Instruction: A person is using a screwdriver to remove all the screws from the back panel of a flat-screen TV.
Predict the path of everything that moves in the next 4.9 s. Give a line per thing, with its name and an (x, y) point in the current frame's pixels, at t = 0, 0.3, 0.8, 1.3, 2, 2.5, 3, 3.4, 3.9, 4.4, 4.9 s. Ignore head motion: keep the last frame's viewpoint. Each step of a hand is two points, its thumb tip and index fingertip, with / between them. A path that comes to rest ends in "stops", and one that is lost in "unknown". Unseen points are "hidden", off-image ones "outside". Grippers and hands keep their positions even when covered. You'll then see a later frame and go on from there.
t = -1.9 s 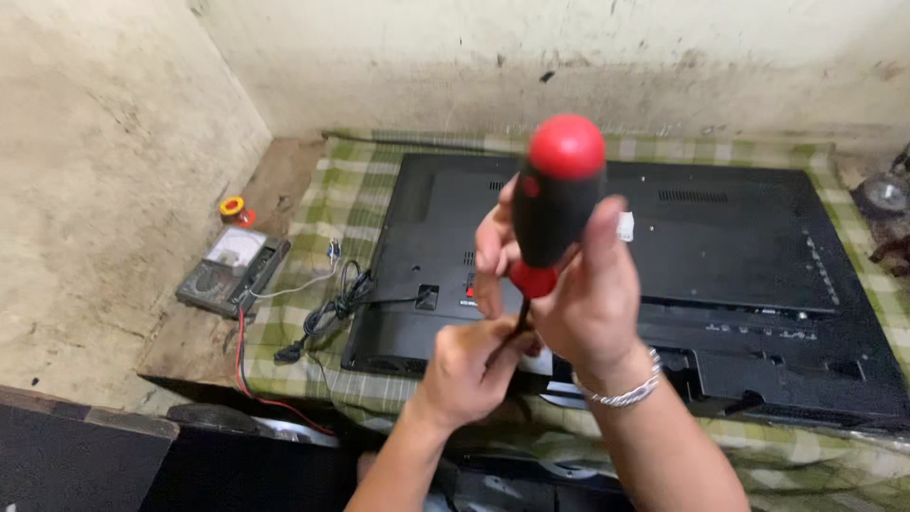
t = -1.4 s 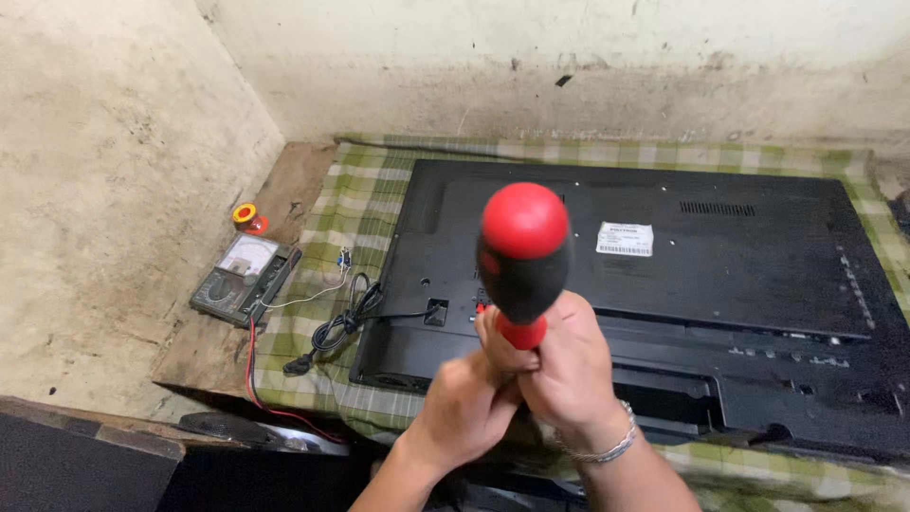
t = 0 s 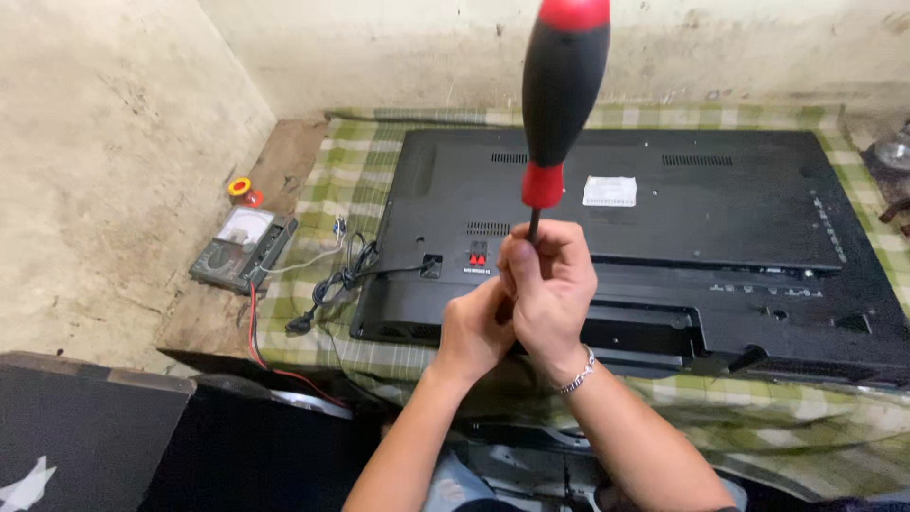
long screwdriver with red and black handle: (542, 188) (553, 185) (559, 214) (568, 198) (557, 224) (532, 220) (422, 225) (277, 232) (340, 135) (229, 138) (229, 216)
bundled black power cord: (341, 279) (341, 279) (341, 279) (341, 279) (341, 279) (341, 279) (333, 285) (246, 267) stops
left hand: (518, 307)/(515, 306) (519, 324)/(509, 313) (523, 327)/(506, 324) (492, 318)/(505, 310) (341, 179)/(340, 196) (342, 199)/(320, 197) (352, 305)/(335, 289) (319, 298)/(335, 278) (354, 305)/(354, 294) (300, 298)/(331, 282) (298, 284)/(305, 274)
right hand: (521, 242)/(520, 232) (526, 250)/(529, 221) (535, 268)/(516, 242) (567, 248)/(538, 223) (637, 147)/(617, 163) (582, 144)/(588, 167) unknown

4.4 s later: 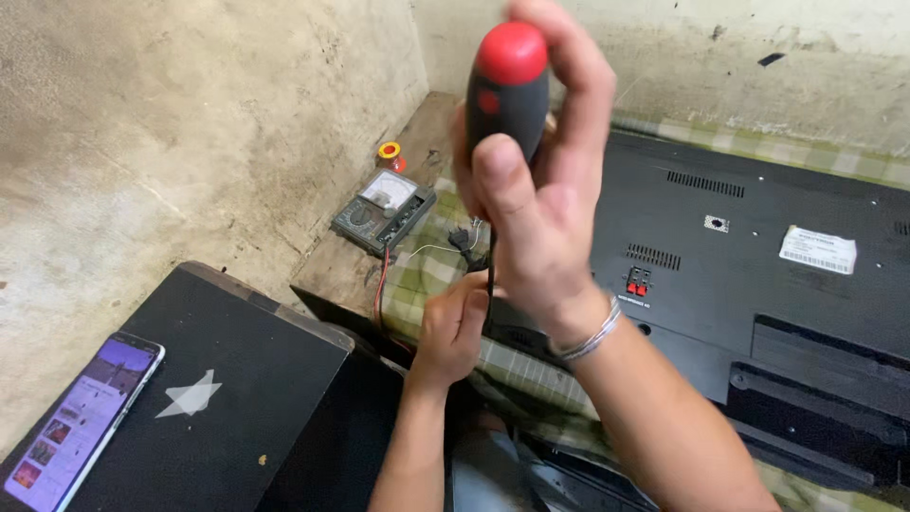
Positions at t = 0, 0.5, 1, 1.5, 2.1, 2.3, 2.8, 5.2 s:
long screwdriver with red and black handle: (505, 121) (463, 199) (460, 169) (469, 167) (459, 160) (485, 165) (563, 158) hidden
left hand: (483, 293)/(506, 281) (483, 277)/(489, 268) (476, 289)/(479, 276) (482, 298)/(482, 286) (479, 309)/(467, 304) (475, 329)/(476, 304) (482, 331)/(484, 322) (542, 255)/(554, 248)
right hand: (495, 150)/(524, 46) (485, 158)/(398, 143) (472, 184)/(434, 224) (485, 209)/(448, 206) (442, 244)/(459, 219) (487, 238)/(462, 214) (540, 222)/(512, 195) unknown

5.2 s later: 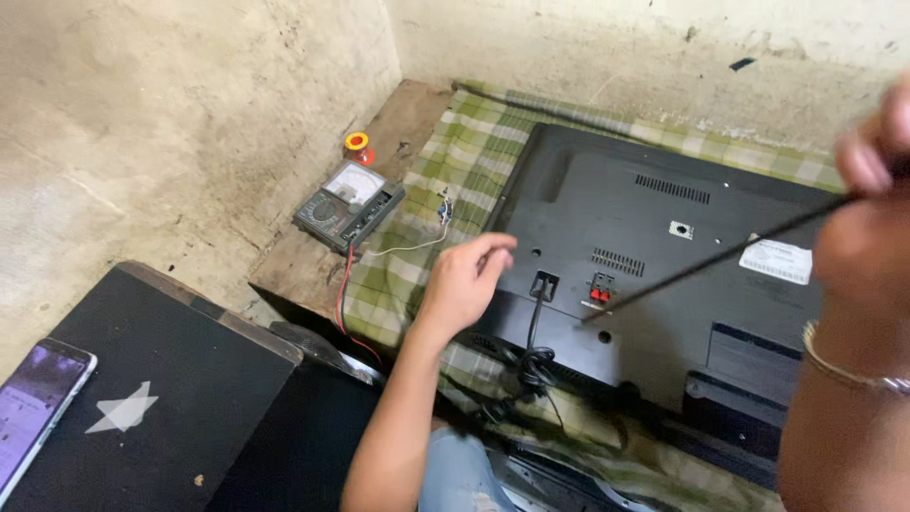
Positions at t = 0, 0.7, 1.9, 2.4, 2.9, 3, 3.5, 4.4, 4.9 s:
long screwdriver with red and black handle: hidden (655, 99) (611, 51) (628, 51) (600, 55) (609, 54) (585, 49) (582, 68) (612, 66)
left hand: (502, 254)/(515, 246) (529, 232)/(547, 224) (570, 180)/(593, 155) (562, 195)/(567, 195) (552, 205)/(563, 189) (555, 204)/(561, 194) (549, 205)/(548, 197) (561, 234)/(533, 232) (541, 257)/(539, 247)

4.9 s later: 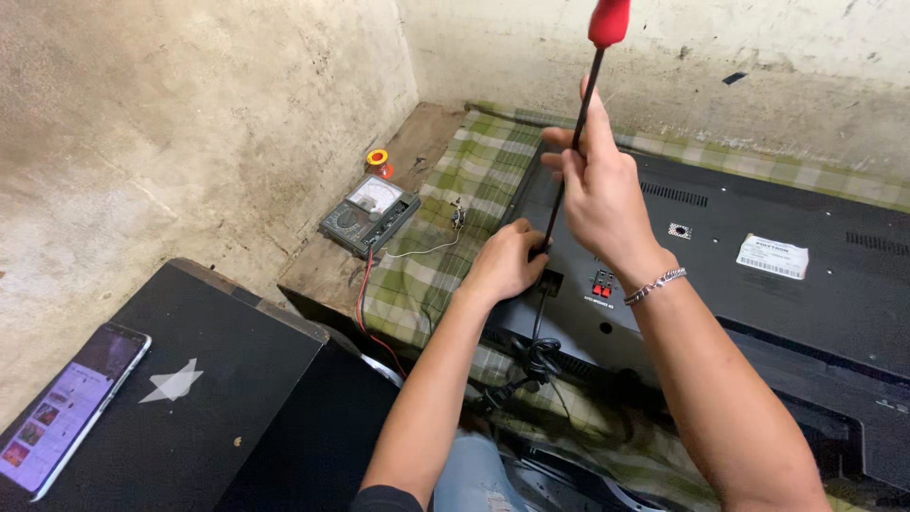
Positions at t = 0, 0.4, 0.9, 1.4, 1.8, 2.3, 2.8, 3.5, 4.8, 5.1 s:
long screwdriver with red and black handle: (591, 80) (659, 57) (667, 66) (794, 114) (843, 168) (876, 197) (793, 192) (810, 172) (667, 158) (710, 155)
left hand: (543, 257)/(542, 248) (513, 207)/(510, 207) (479, 183)/(472, 174) (610, 252)/(627, 239) (664, 301)/(676, 281) (651, 310)/(656, 311) (631, 313)/(638, 311) (643, 309)/(617, 308) (623, 303)/(623, 293) (622, 301)/(618, 287)
right hand: (570, 154)/(582, 79) (609, 108)/(621, 74) (597, 110)/(597, 102) (705, 166)/(711, 150) (776, 211)/(784, 190) (762, 238)/(777, 222) (690, 254)/(697, 239) outside/(831, 60) (664, 211)/(665, 204) (674, 217)/(675, 199)

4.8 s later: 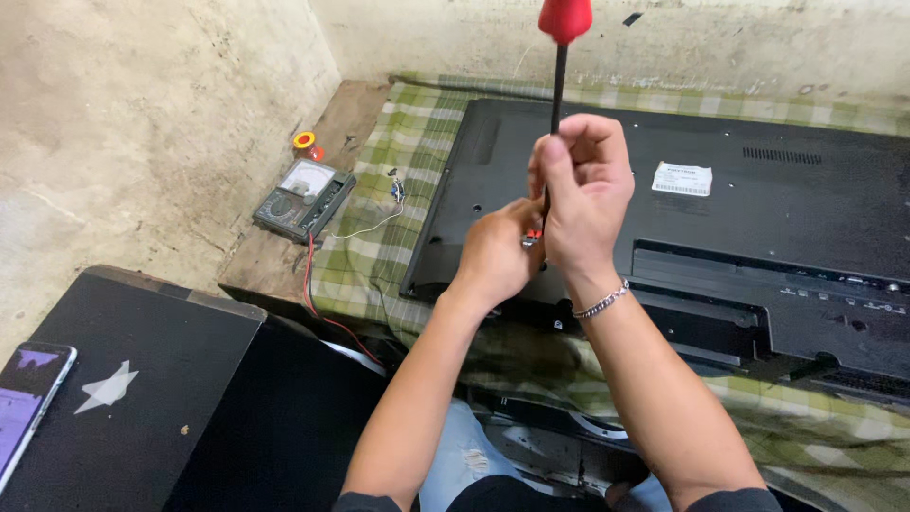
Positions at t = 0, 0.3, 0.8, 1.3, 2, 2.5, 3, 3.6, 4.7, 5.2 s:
long screwdriver with red and black handle: (559, 85) (597, 78) (639, 52) outside outside outside (679, 0) outside outside outside
left hand: (549, 236)/(547, 227) (549, 235)/(544, 223) (549, 249)/(537, 246) (398, 164)/(394, 163) (592, 137)/(600, 123) (626, 133)/(634, 128) (619, 136)/(619, 138) (624, 137)/(603, 143) (627, 104)/(619, 107) (607, 111)/(611, 110)
right hand: (555, 131)/(559, 127) (566, 136)/(567, 121) (621, 89)/(600, 57) outside (693, 38)/(678, 52) (667, 36)/(667, 52) (636, 56)/(635, 62) outside outside (646, 13)/(643, 6)

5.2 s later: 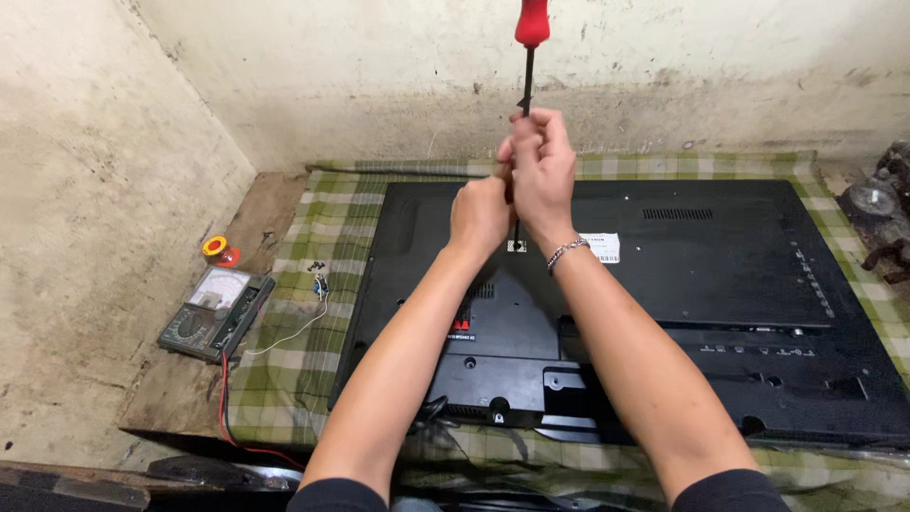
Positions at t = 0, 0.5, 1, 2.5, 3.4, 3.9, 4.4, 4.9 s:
long screwdriver with red and black handle: (529, 74) (534, 90) (571, 99) outside (780, 409) outside outside outside
left hand: (506, 200)/(510, 199) (528, 228)/(516, 227) (519, 242)/(509, 246) (696, 418)/(700, 369) (516, 385)/(536, 369) (748, 462)/(754, 435) (781, 441)/(777, 427) (782, 442)/(780, 431)
right hand: (516, 125)/(513, 118) (514, 175)/(516, 134) (529, 174)/(539, 104) outside (653, 419)/(627, 404) (839, 413)/(818, 411) (845, 405)/(835, 385) (866, 412)/(856, 395)

